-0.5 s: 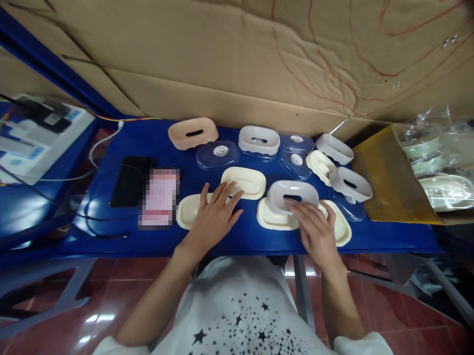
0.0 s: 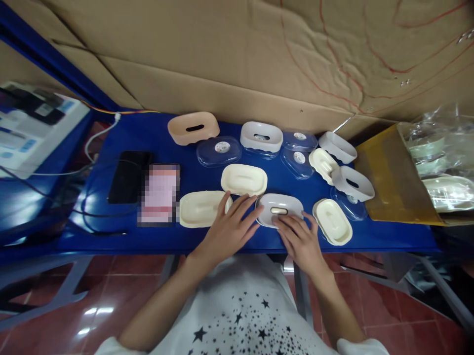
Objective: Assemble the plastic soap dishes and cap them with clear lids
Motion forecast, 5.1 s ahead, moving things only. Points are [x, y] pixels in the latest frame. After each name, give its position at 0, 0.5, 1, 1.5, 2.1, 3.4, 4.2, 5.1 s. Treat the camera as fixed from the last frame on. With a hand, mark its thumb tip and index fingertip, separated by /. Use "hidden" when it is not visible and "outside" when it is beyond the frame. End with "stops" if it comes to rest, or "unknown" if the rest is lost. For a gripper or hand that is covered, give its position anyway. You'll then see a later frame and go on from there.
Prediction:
cream soap dish base: [204, 209] [199, 211] [201, 204] [206, 203] [206, 203] [233, 218] [229, 216] hidden
grey slotted soap tray: [279, 210] [291, 213] [291, 213] [285, 214] [271, 225] [297, 179] stops
grey slotted soap tray: [261, 137] [261, 137] [260, 140] [262, 141] [262, 141] [262, 141] [240, 175] [232, 220]
clear lid with sticker: [298, 162] [296, 164] [295, 165] [293, 167] [271, 222] [298, 176] stops
left hand: [257, 223]/[263, 209] [226, 219]/[230, 204] [226, 217]/[232, 204] [272, 234]/[272, 225] [258, 240]/[258, 211] [235, 244]/[256, 233] [222, 232]/[211, 212] [221, 239]/[232, 229]
right hand: [284, 230]/[271, 221] [269, 156]/[262, 142] [273, 156]/[267, 140] [293, 185]/[294, 172] [279, 244]/[271, 228] [281, 214]/[265, 196] [252, 192]/[230, 181] [223, 170]/[209, 144]

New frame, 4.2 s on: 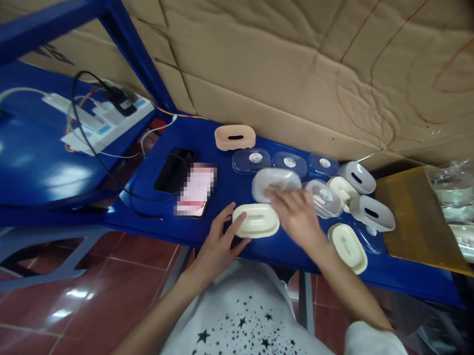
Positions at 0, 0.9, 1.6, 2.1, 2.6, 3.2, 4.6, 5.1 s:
grey slotted soap tray: [276, 185] [259, 225] [266, 227] [267, 228] [268, 229] [268, 227] [270, 233] [266, 233]
clear lid with sticker: [251, 161] [249, 161] [257, 160] [283, 189] [280, 189] [280, 189] [273, 189] [266, 230]
left hand: [245, 235]/[245, 214] [243, 242]/[255, 234] [259, 246]/[270, 239] [251, 243]/[259, 224] [249, 243]/[253, 240] [250, 243]/[254, 238] [258, 219]/[269, 196] [255, 249]/[265, 234]
right hand: [280, 202]/[263, 189] [252, 177]/[244, 153] [258, 178]/[258, 151] [278, 216]/[279, 194] [278, 252]/[280, 245] [279, 251]/[276, 238] [276, 213]/[275, 194] [276, 256]/[273, 236]

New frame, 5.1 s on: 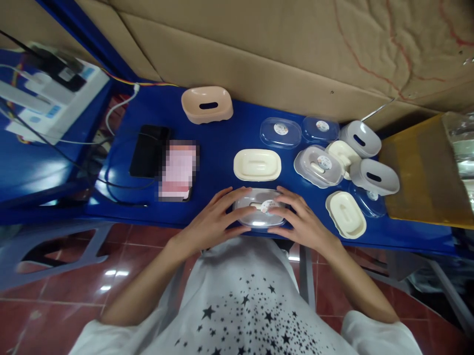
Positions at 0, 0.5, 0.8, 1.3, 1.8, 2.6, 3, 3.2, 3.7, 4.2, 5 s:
cream soap dish base: [257, 165] [257, 165] [257, 165] [280, 179] [279, 200] hidden hidden hidden hidden hidden hidden
grey slotted soap tray: [259, 209] [258, 209] [259, 208] [228, 187] [230, 163] stops
peach slotted soap tray: [207, 105] [207, 105] [207, 105] [207, 105] [207, 105] [267, 203] [263, 204] [264, 202] [265, 195] [264, 194] [261, 199]
clear lid with sticker: [259, 206] [258, 206] [259, 206] [228, 184] [231, 159] stops
left hand: [248, 226]/[257, 210] [244, 225]/[251, 208] [246, 224]/[254, 208] [220, 205]/[219, 187] [261, 221]/[268, 212] [250, 222]/[258, 207] [246, 223]/[250, 210] [248, 220]/[252, 208] [251, 213]/[254, 200] [251, 210]/[256, 200] [241, 217]/[245, 203]
right hand: [271, 230]/[266, 212] [264, 230]/[262, 212] [267, 231]/[264, 213] [285, 203]/[280, 191] [249, 122]/[236, 113] [292, 224]/[276, 220] [277, 227]/[267, 219] [281, 221]/[269, 216] [281, 215]/[269, 210] [277, 214]/[271, 209] [281, 146]/[280, 116]

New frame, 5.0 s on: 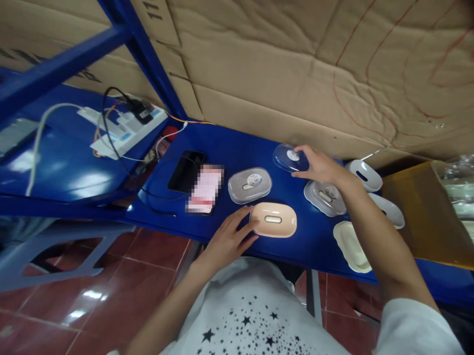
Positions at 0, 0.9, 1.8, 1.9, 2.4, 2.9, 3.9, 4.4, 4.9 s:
cream soap dish base: [353, 247] [353, 247] [353, 247] [353, 247] [323, 235] [282, 224] hidden hidden hidden
grey slotted soap tray: [250, 185] [250, 185] [250, 185] [250, 185] [255, 152] [251, 151] stops
grey slotted soap tray: [388, 211] [388, 211] [388, 211] [388, 211] [388, 211] [381, 210] [286, 225] [280, 221] [280, 223]
peach slotted soap tray: [273, 220] [273, 220] [273, 218] [273, 216] [279, 174] stops
clear lid with sticker: [250, 182] [250, 182] [250, 182] [250, 182] [256, 149] [251, 148] stops
clear lid with sticker: [290, 158] [273, 218] [273, 216] [274, 215] [280, 171] stops
clear lid with sticker: [376, 233] [376, 233] [376, 233] [376, 233] [376, 233] [376, 233] [376, 233] [374, 236] [282, 220]
left hand: [255, 235]/[259, 222] [260, 237]/[265, 222] [263, 232]/[266, 218] [261, 229]/[265, 212] [273, 188]/[271, 166] [267, 231]/[275, 225] [270, 238]/[277, 230] [266, 235]/[275, 223] [270, 238]/[277, 216]
right hand: [293, 175]/[292, 152] [281, 241]/[279, 228] [283, 241]/[279, 224] [292, 244]/[294, 223] [317, 257]/[315, 237] [382, 227]/[378, 215] [300, 241]/[296, 230] [364, 246]/[381, 229] [283, 242]/[281, 217]

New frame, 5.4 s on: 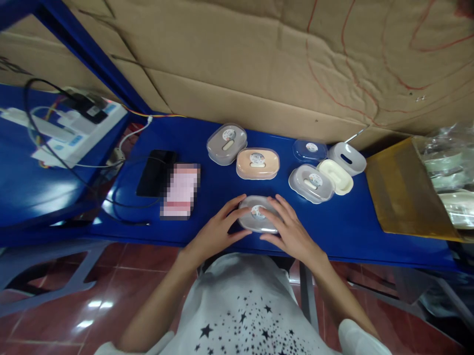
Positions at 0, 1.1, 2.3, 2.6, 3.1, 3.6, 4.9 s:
cream soap dish base: [335, 177] [270, 225] hidden hidden hidden hidden hidden
grey slotted soap tray: [259, 215] [247, 175] stops
grey slotted soap tray: [347, 159] [347, 159] [272, 225] [270, 226] [268, 225] [277, 222] [266, 221]
clear lid with sticker: [310, 150] [310, 150] [310, 150] [310, 150] [333, 165] [347, 178] [264, 218]
clear lid with sticker: [259, 212] [245, 171] stops
left hand: [248, 231]/[252, 210] [270, 240]/[273, 232] [256, 240]/[264, 228] [255, 239]/[262, 227] [255, 240]/[264, 235] [270, 238]/[276, 231] [252, 235]/[258, 211]
right hand: [261, 237]/[257, 212] [347, 191]/[349, 177] [282, 246]/[275, 239] [303, 240]/[295, 228] [332, 181]/[335, 173] [339, 190]/[354, 176] [274, 240]/[268, 227]

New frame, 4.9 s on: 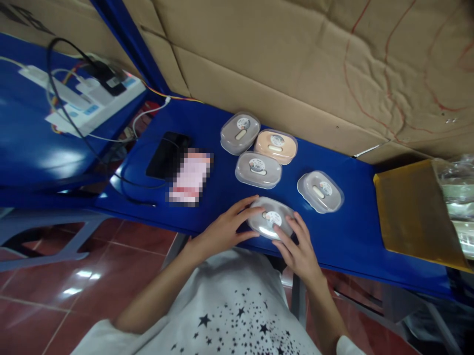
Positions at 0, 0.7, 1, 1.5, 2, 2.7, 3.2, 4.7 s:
grey slotted soap tray: [258, 171] [258, 171] [258, 171] [258, 171] [258, 171] [265, 191] [285, 197] [298, 196]
grey slotted soap tray: [271, 220] [275, 220] [312, 219] [318, 193] [318, 193] [372, 191] [409, 197] [409, 197]
clear lid with sticker: [322, 189] [322, 189] [322, 189] [322, 189] [322, 189] [322, 189] [333, 161] hidden
clear lid with sticker: [271, 217] [276, 217] [317, 217] [339, 197] [363, 210] stops
clear lid with sticker: [258, 167] [258, 167] [258, 167] [265, 173] [294, 179] [290, 172] stops
left hand: [257, 232]/[266, 209] [260, 232]/[267, 208] [248, 211]/[258, 192] [257, 184]/[262, 165] [284, 190]/[291, 175] [265, 207]/[268, 204] [284, 212]/[287, 210] [281, 156]/[281, 157]
right hand: [276, 241]/[274, 227] [282, 243]/[280, 228] [317, 240]/[321, 226] [333, 207]/[340, 196] [329, 211]/[331, 198] [357, 209]/[357, 196] [330, 176]/[341, 157] [332, 172]/[327, 162]

